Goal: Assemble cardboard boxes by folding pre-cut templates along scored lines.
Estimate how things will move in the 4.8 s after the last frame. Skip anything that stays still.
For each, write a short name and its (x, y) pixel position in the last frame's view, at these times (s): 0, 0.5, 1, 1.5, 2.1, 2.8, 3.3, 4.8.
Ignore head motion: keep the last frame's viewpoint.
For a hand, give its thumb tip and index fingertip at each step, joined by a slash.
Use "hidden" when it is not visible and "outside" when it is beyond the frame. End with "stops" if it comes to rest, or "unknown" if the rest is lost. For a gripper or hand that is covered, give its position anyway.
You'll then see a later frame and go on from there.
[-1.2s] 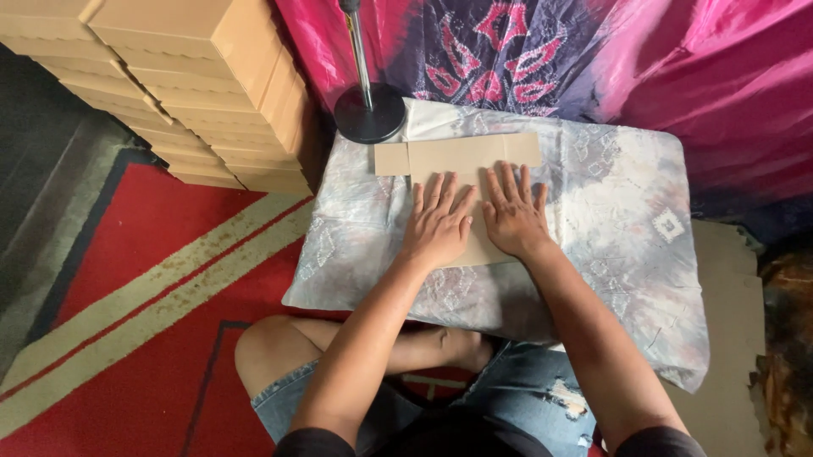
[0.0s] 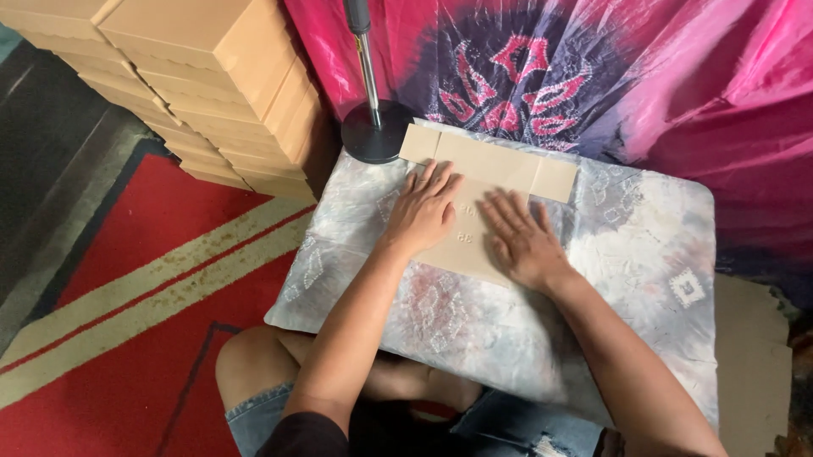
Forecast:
right hand: (487, 240)/(478, 199) (485, 250)/(474, 210) (482, 252)/(471, 211) (474, 260)/(465, 217) (472, 261)/(461, 220) (473, 261)/(461, 221) (475, 256)/(464, 217) (480, 256)/(470, 214)

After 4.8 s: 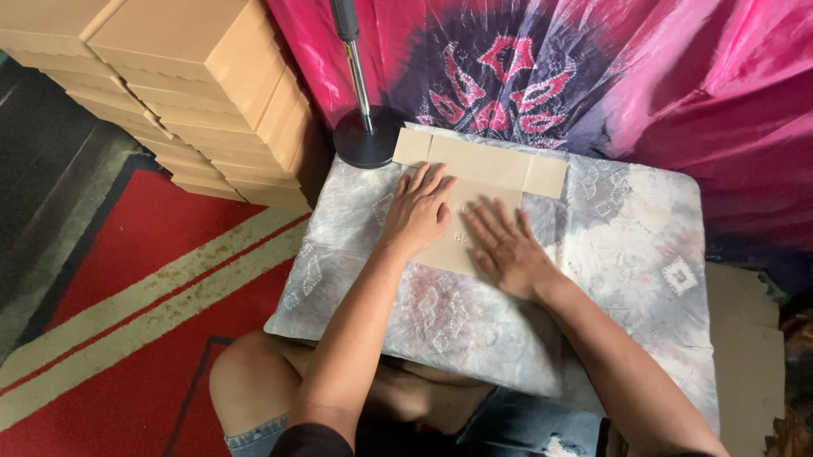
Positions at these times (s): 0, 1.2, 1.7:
right hand: (473, 253)/(461, 212) (493, 228)/(485, 191) (502, 222)/(500, 185)

